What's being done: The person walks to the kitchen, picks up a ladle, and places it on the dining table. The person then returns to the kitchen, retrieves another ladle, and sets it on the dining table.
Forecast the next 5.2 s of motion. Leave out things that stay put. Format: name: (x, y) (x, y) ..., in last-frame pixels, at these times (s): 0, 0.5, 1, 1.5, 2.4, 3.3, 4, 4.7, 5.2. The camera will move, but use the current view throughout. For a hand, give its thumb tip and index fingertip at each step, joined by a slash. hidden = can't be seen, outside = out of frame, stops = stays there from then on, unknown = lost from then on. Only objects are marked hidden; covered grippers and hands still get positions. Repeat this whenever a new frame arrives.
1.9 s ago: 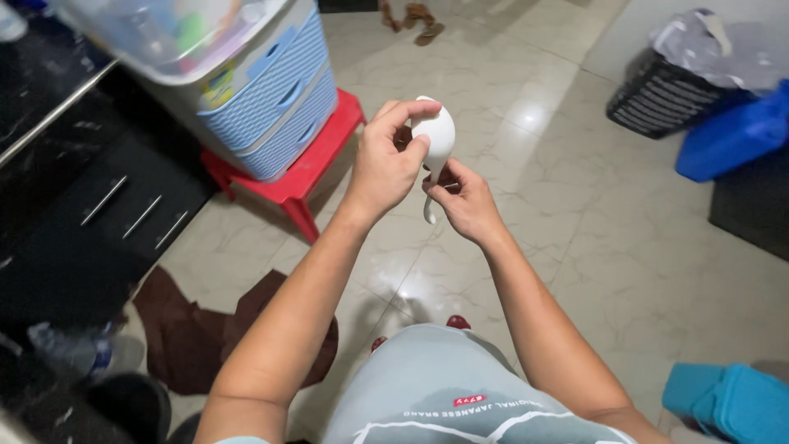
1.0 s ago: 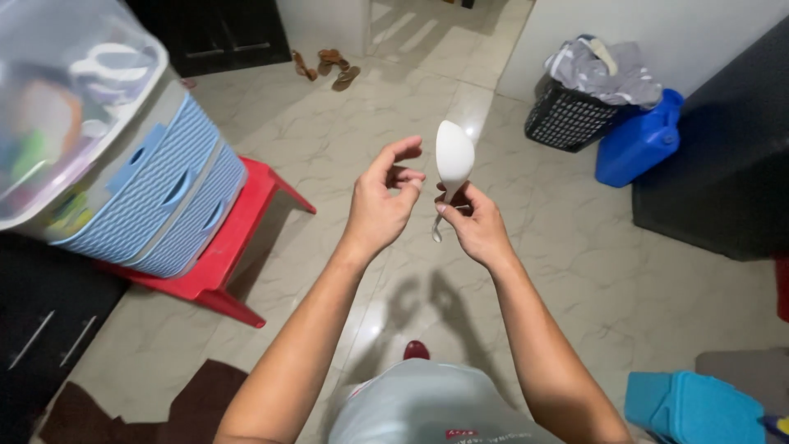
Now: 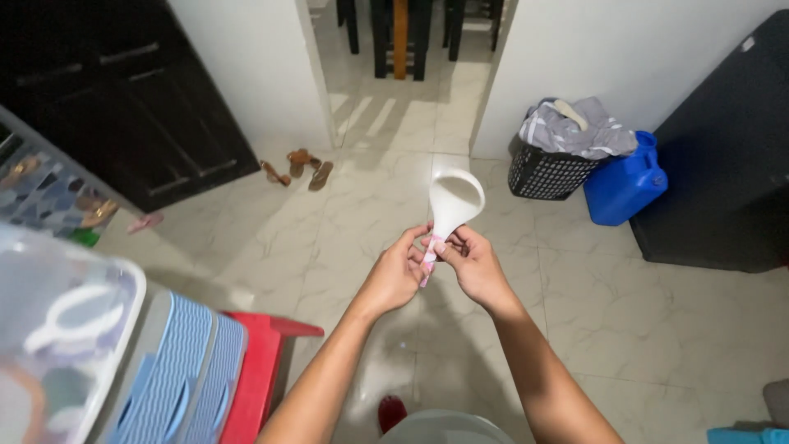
white plastic ladle: (445, 222) (424, 186) (433, 114) (441, 66) (409, 4) outside outside outside outside
left hand: (423, 269)/(429, 229) (402, 225)/(412, 215) (422, 134)/(427, 130) (438, 85)/(445, 90) (386, 3)/(393, 5) outside outside outside outside
right hand: (437, 242)/(431, 225) (426, 195)/(426, 186) (431, 129)/(430, 127) (441, 73)/(428, 76) (404, 11)/(403, 16) outside outside outside outside

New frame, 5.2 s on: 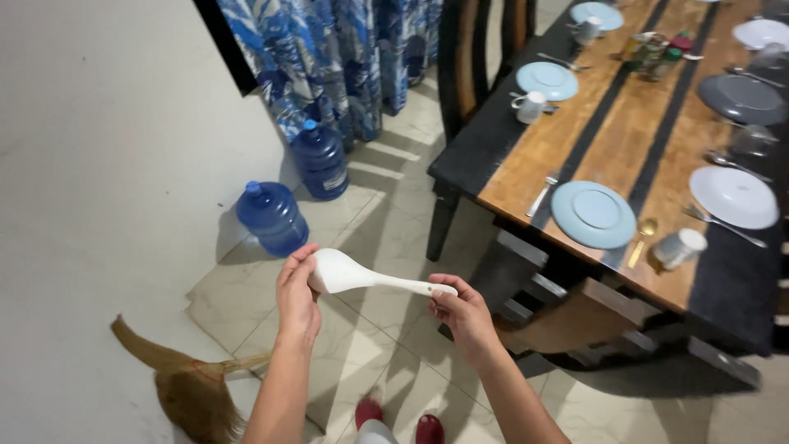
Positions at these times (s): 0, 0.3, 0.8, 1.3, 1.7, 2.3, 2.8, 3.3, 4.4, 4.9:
white plastic ladle: (372, 277) (357, 241) (335, 168) (361, 122) (399, 84) (391, 54) (373, 20) outside outside outside
left hand: (309, 259)/(314, 246) (300, 228)/(304, 219) (290, 157)/(295, 155) (323, 114)/(327, 113) (363, 76)/(367, 78) (360, 52)/(364, 54) (345, 20)/(349, 23) (366, 1)/(370, 5) outside outside
right hand: (437, 290)/(431, 279) (418, 249)/(416, 238) (384, 177)/(395, 166) (405, 128)/(425, 119) (438, 89)/(460, 82) (422, 54)/(441, 48) (399, 16)/(419, 12) outside outside outside

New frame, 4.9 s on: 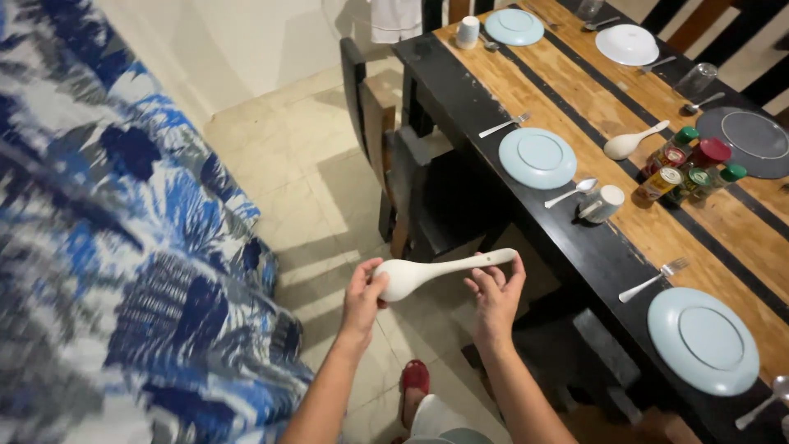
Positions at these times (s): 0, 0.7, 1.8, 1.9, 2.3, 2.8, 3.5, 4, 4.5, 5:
white plastic ladle: (429, 270) (521, 213) (612, 167) (624, 164) (662, 166) (695, 210) (739, 217) (733, 228) (724, 231) (725, 228)
left hand: (385, 275)/(382, 261) (484, 233)/(484, 216) (555, 182)/(587, 165) (567, 178)/(597, 156) (619, 184)/(643, 156) (663, 221)/(678, 204) (695, 211)/(723, 200) (691, 194)/(709, 190) (697, 201)/(707, 198) (691, 204)/(700, 202)
right hand: (478, 271)/(508, 250) (501, 210)/(530, 201) (594, 177)/(608, 174) (605, 175)/(623, 177) (644, 179)/(661, 179) (670, 225)/(680, 227) (692, 215)/(719, 233) (691, 232)/(725, 248) (684, 238)/(718, 246) (684, 235)/(721, 244)

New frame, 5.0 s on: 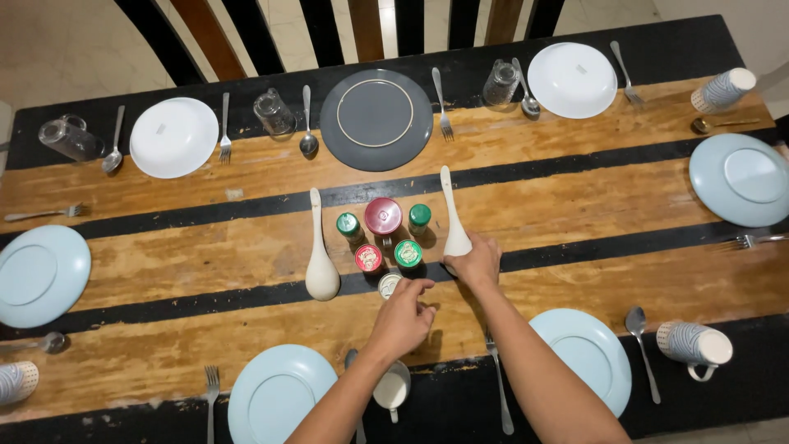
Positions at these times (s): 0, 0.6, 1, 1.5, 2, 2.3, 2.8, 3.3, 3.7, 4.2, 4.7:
left hand: (433, 308)/(431, 285) (402, 298)/(403, 291) (337, 284)/(303, 257) (343, 287)/(307, 258) (341, 286)/(304, 258) (342, 286)/(303, 258) (338, 287)/(297, 256) (347, 296)/(320, 257) (411, 318)/(402, 272) (557, 389)/(568, 337) outside
right hand: (443, 261)/(466, 230) (452, 255)/(475, 237) (447, 266)/(475, 236) (448, 267)/(474, 237) (447, 268)/(475, 238) (447, 267)/(474, 237) (444, 269)/(485, 237) (452, 281)/(498, 254) (486, 319)/(524, 287) (583, 387)/(637, 354) outside

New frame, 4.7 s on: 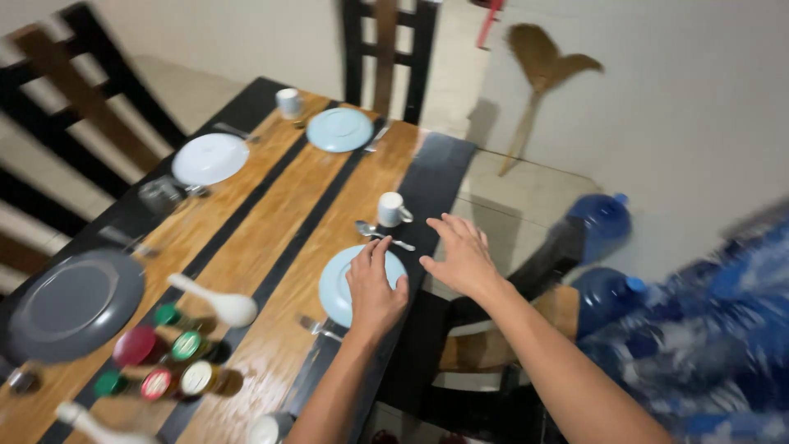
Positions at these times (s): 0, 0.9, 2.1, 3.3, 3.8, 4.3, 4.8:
left hand: (404, 277)/(387, 237) (607, 263)/(622, 214) (769, 208)/(785, 166) (616, 130)/(610, 102) (545, 83)/(536, 61) (513, 52)/(502, 35) (495, 23)/(481, 10)
right hand: (424, 262)/(431, 219) (617, 273)/(635, 241) (766, 229)/outside (660, 130)/(666, 112) (607, 85)/(613, 71) (568, 55)/(571, 45) (538, 13)/(537, 5)

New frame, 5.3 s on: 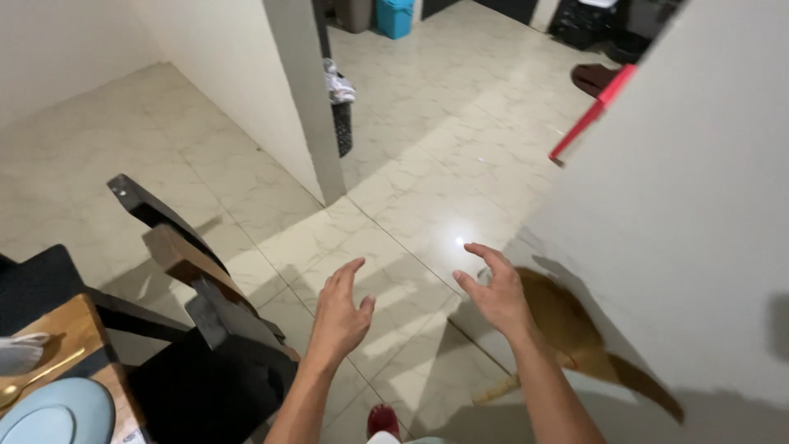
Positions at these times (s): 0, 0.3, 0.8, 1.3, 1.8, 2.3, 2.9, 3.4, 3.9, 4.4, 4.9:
left hand: (371, 298)/(361, 259) (352, 277)/(339, 240) (325, 323)/(297, 295) outside outside outside outside outside (301, 422)/(274, 398) (389, 282)/(375, 257) (384, 192)/(379, 172)
right hand: (457, 274)/(467, 248) (412, 242)/(417, 215) (349, 255)/(338, 228) (300, 351)/(276, 325) outside outside outside outside (332, 324)/(318, 301) (443, 221)/(436, 200) (451, 159)/(452, 144)

